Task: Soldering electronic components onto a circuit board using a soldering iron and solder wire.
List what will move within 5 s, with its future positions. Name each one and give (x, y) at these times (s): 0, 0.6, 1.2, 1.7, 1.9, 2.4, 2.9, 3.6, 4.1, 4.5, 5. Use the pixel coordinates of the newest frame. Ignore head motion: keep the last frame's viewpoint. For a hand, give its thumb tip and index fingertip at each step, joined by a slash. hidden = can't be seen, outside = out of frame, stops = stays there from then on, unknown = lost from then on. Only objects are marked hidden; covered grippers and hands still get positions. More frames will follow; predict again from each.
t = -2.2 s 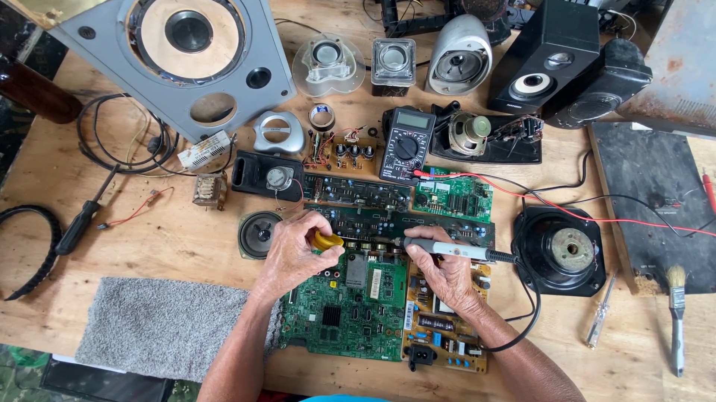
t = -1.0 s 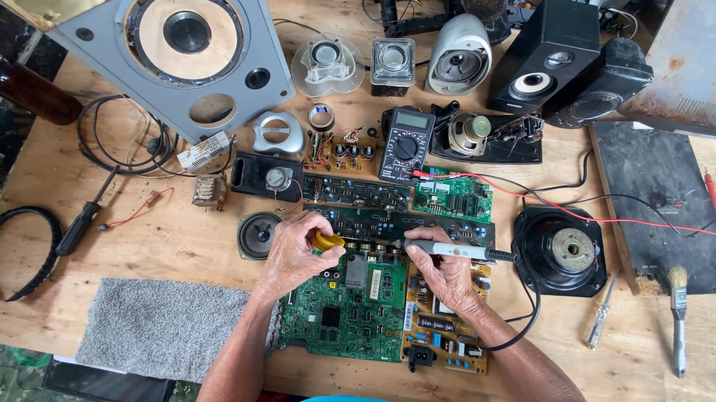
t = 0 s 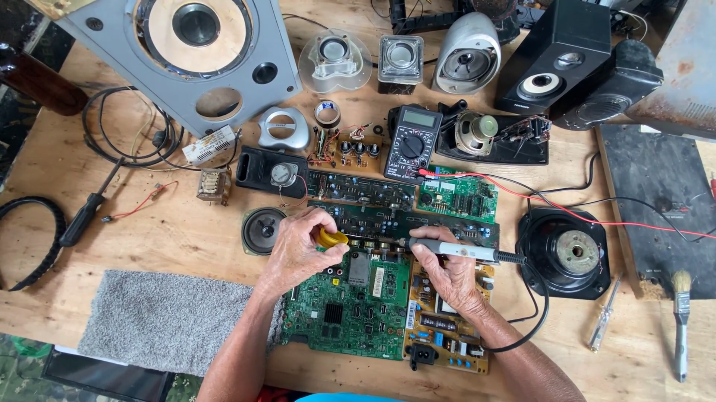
grey and white soldering iron: (449, 248) (449, 249) (443, 249) (438, 249) (438, 250) (435, 251) (435, 252) (434, 252) (434, 254) (431, 255) (437, 252)
yellow solder wire spool: (332, 238) (330, 236) (326, 235) (324, 235) stops
left hand: (346, 247)/(332, 235) (344, 247)/(330, 235) (341, 247)/(328, 235) (338, 247)/(326, 234) (337, 247)/(324, 234) (334, 245)/(322, 231) (336, 245)/(321, 233) (335, 245)/(320, 232) (333, 245)/(320, 231) (333, 244)/(319, 224) (334, 245)/(320, 224)
right hand: (418, 243)/(413, 232) (417, 244)/(412, 232) (411, 246)/(406, 232) (408, 248)/(404, 232) (408, 249)/(404, 234) (406, 250)/(402, 232) (408, 251)/(404, 231) (406, 252)/(402, 232) (403, 255)/(401, 236) (402, 255)/(399, 237) (409, 248)/(405, 231)

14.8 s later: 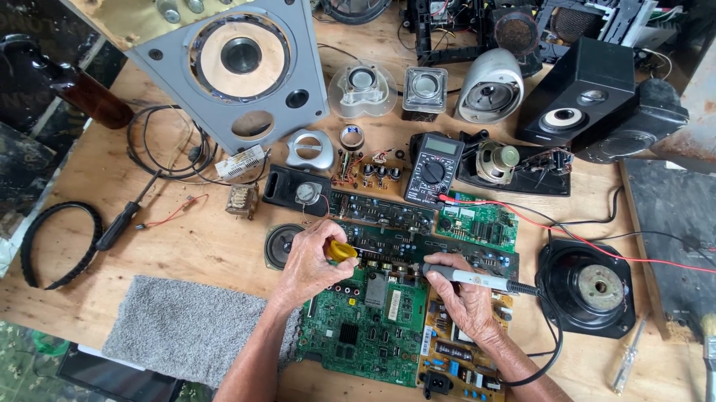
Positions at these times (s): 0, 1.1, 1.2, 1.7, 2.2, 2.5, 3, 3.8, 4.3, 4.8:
grey and white soldering iron: (462, 276) (462, 277) (463, 276) (462, 277) (469, 281) (476, 283) (468, 281) stops
right hand: (432, 273)/(428, 260) (433, 275)/(427, 260) (432, 274)/(428, 260) (433, 275)/(428, 260) (438, 275)/(436, 259) (444, 274)/(443, 258) (438, 274)/(434, 261) stops

